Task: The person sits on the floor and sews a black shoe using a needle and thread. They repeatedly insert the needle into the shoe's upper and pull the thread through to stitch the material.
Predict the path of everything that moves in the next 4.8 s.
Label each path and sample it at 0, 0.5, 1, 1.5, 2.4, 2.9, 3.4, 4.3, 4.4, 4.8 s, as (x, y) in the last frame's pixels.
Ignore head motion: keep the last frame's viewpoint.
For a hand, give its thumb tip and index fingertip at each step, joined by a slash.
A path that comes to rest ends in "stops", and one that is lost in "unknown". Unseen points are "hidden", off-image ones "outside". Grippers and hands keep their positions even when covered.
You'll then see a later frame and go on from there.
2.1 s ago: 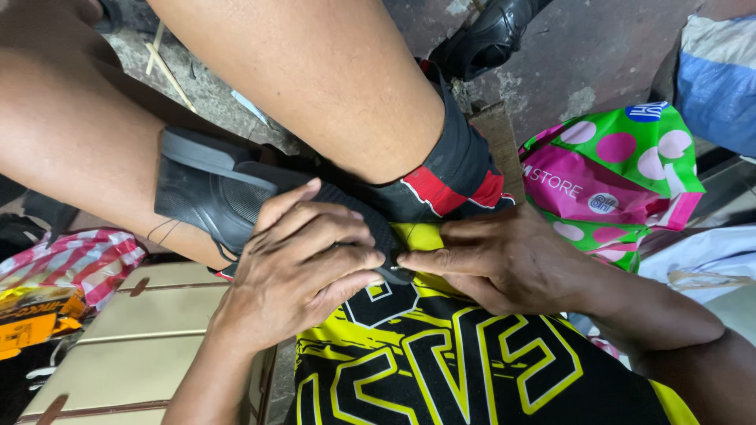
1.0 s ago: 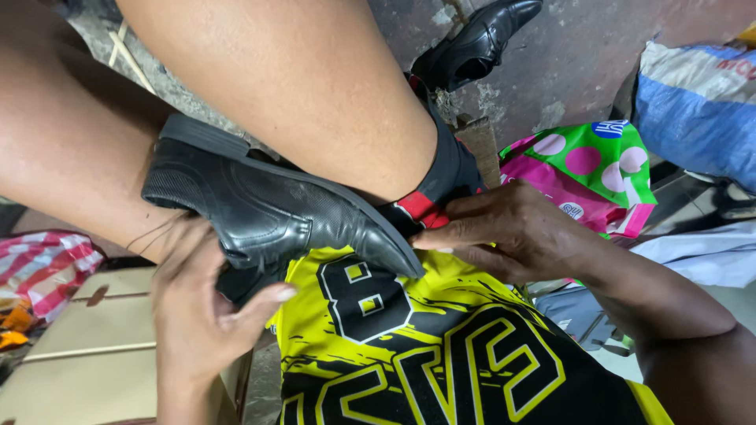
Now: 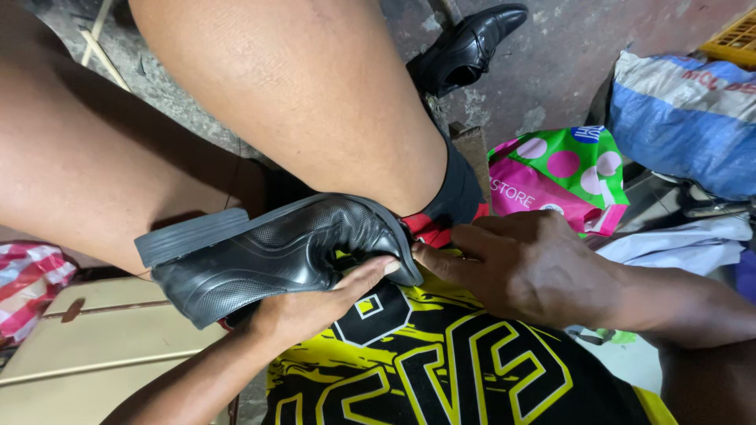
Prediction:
black leather lace-up shoe: (278, 250) (283, 245) (268, 227) (364, 203) (309, 221) (287, 221) (302, 216) (288, 218) (282, 220) (265, 233)
stitching awl needle: hidden hidden hidden (471, 227) (453, 232) (434, 227) hidden hidden hidden (497, 203)
thin black thread: (154, 271) (154, 271) (154, 271) (146, 306) (127, 294) (136, 286) (142, 280) (133, 272) (131, 278) (146, 279)
left hand: (321, 264)/(385, 264) (339, 268)/(392, 256) (334, 279)/(338, 236) (86, 312)/(52, 306) (262, 260)/(256, 254) (300, 255)/(305, 226) (316, 257)/(326, 229) (300, 249)/(311, 211) (296, 251)/(305, 209) (223, 293)/(207, 274)
right hand: (457, 278)/(420, 254) (442, 275)/(432, 256) (446, 251)/(427, 245) (479, 230)/(471, 224) (464, 234)/(451, 230) (479, 249)/(446, 229) (458, 275)/(438, 238) (455, 241)/(456, 228) (440, 248)/(472, 222) (461, 230)/(512, 199)

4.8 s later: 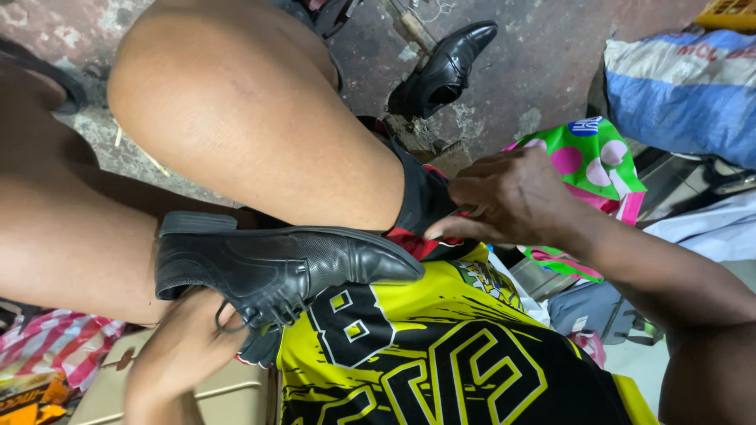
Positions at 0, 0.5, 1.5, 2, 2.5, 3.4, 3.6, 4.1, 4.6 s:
black leather lace-up shoe: (278, 266) (269, 262) (264, 266) (262, 269) (267, 258) (276, 268) (272, 269) (308, 252) (326, 242)
stitching awl needle: (465, 213) (473, 227) (463, 244) (411, 228) (425, 230) (453, 236) (421, 265) (444, 244) (457, 236)
thin black thread: (163, 316) (170, 313) (173, 316) (155, 322) (188, 297) (153, 310) (140, 324) (148, 334) (154, 319)
left hand: (242, 325)/(228, 309) (419, 299)/(393, 264) (412, 281)/(439, 213) (424, 303)/(400, 169) (429, 288)/(401, 158) (146, 312)/(157, 300) (219, 312)/(211, 296) (148, 337)/(112, 327) (215, 339)/(209, 347)
right hand: (435, 242)/(481, 207) (456, 251)/(503, 221) (475, 233)/(471, 240) (427, 223)/(427, 217) (652, 80)/(655, 58) (448, 259)/(424, 223) (396, 314)/(382, 250) (421, 277)/(411, 231) (435, 267)/(425, 222)

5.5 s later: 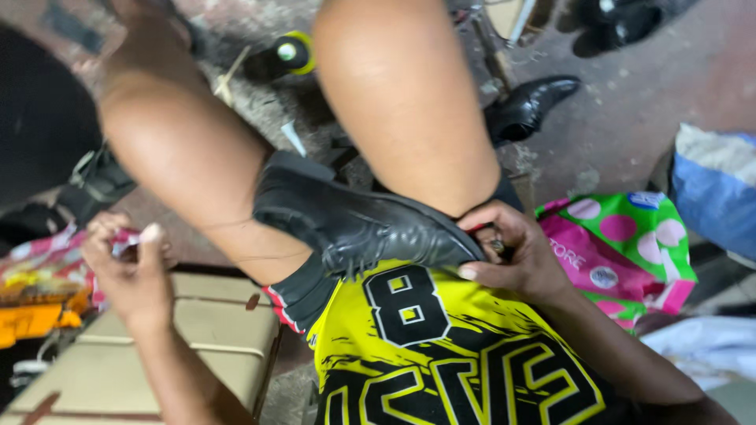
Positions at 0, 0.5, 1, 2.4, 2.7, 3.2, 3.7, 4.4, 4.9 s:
black leather lace-up shoe: (364, 227) (363, 221) (338, 225) (336, 244) (366, 222) (381, 215) (371, 217) (360, 215) (361, 211)
thin black thread: (224, 227) (233, 221) (201, 226) (218, 233) (244, 217) (259, 217) stops
left hand: (142, 236)/(127, 240) (312, 257)/(300, 254) (327, 250)/(333, 235) (310, 272)/(301, 278) (251, 233)/(222, 216) (442, 301)/(440, 271) (425, 314)/(423, 290) (431, 304)/(427, 274) (443, 294)/(440, 263)
right hand: (463, 273)/(462, 235) (466, 280)/(465, 238) (510, 298)/(489, 219) (484, 213)/(488, 235) (488, 217)/(494, 237) (520, 238)/(491, 258) (487, 308)/(463, 292) (482, 317)/(452, 287) (480, 305)/(456, 277)

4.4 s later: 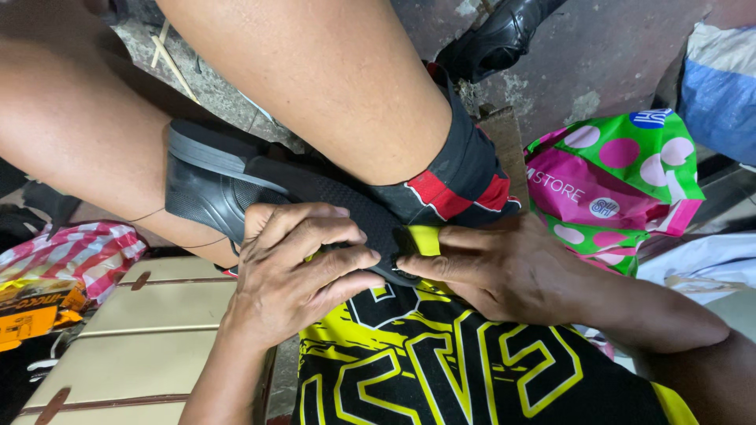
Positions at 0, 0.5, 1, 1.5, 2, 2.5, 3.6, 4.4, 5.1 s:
black leather lace-up shoe: (278, 198) (270, 196) (287, 209) (287, 210) (304, 207) (299, 201) (303, 199) (349, 197) (382, 192)
thin black thread: (144, 216) (144, 216) (144, 216) (144, 216) (144, 216) (144, 216) (144, 216) (126, 266) (167, 244)
left hand: (378, 286)/(367, 255) (388, 275)/(377, 242) (243, 246)/(224, 232) (269, 290)/(314, 209) (355, 231)/(387, 212) (385, 254)/(384, 221) (378, 246)/(379, 214) (253, 269)/(195, 243) (272, 272)/(255, 264)
right hand: (443, 289)/(403, 263) (439, 277)/(404, 252) (464, 255)/(427, 237) (463, 228)/(421, 220) (462, 245)/(423, 224) (456, 261)/(425, 226) (455, 249)/(443, 231) (469, 215)/(466, 214) (499, 198)/(491, 201)

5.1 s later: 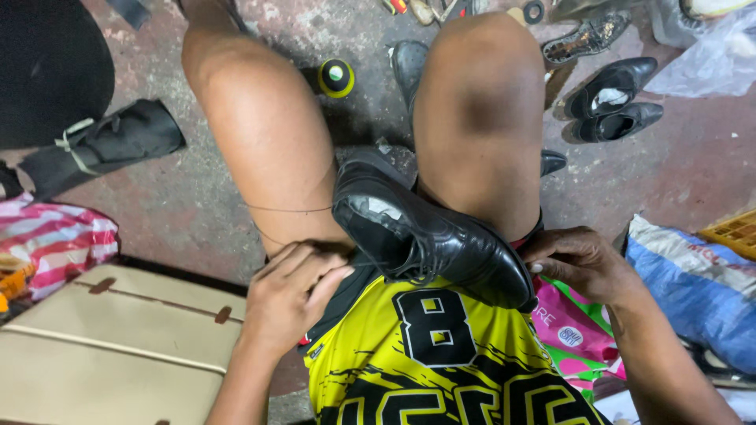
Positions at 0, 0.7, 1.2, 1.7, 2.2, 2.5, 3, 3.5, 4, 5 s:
black leather lace-up shoe: (431, 236) (389, 235) (376, 233) (372, 223) (371, 221) (369, 225) (372, 223) (364, 228) (446, 211) (434, 202)
stitching awl needle: hidden hidden hidden hidden hidden hidden hidden (543, 255) (566, 262) (546, 268)
thin black thread: (289, 210) (266, 208) (269, 200) (254, 200) (254, 194) (257, 199) (264, 195) (256, 197) (399, 173) (384, 178)
left hand: (346, 267)/(338, 255) (361, 254)/(361, 244) (392, 253)/(396, 237) (381, 253)/(386, 245) (380, 252)/(394, 236) (386, 246)/(397, 227) (391, 242)/(389, 220) (357, 253)/(371, 226) (425, 239)/(420, 217) (517, 269)/(555, 221)
right hand: (533, 263)/(524, 265) (538, 265)/(522, 252) (545, 289)/(511, 251) (505, 307)/(486, 254) (501, 300)/(485, 258) (482, 303)/(477, 262) (504, 276)/(501, 255) (515, 264)/(560, 258) (554, 259)/(590, 262) (545, 274)/(538, 278)

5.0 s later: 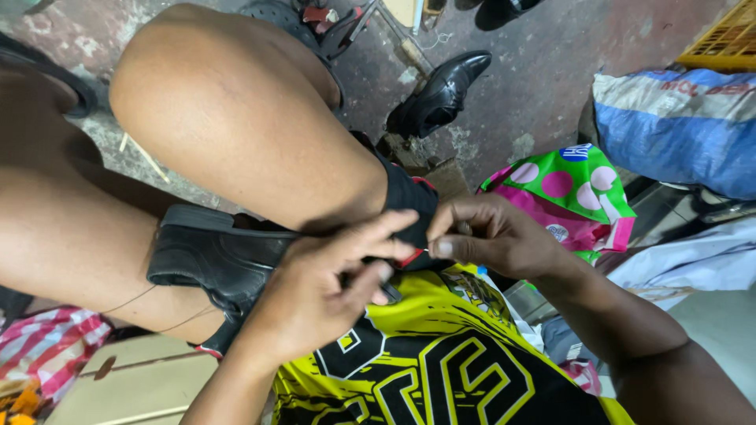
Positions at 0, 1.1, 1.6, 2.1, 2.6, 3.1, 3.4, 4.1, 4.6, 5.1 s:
black leather lace-up shoe: (250, 262) (251, 262) (231, 254) (253, 270) (249, 274) (268, 263) (262, 271) (267, 289) (280, 295) (292, 312)
stitching awl needle: (437, 246) hidden (446, 261) (407, 265) (404, 261) (412, 261) hidden hidden hidden hidden
left hand: (382, 278)/(399, 211) (411, 287)/(373, 162) (316, 297)/(314, 245) (226, 332)/(205, 352) unknown
right hand: (436, 254)/(434, 259) (496, 214)/(475, 195) (430, 260)/(406, 234) (373, 309)/(372, 255) (378, 297)/(377, 252) (382, 304)/(377, 251) (428, 308)/(406, 219) (385, 252)/(388, 269) (366, 255)/(388, 274) (382, 255)/(392, 273)

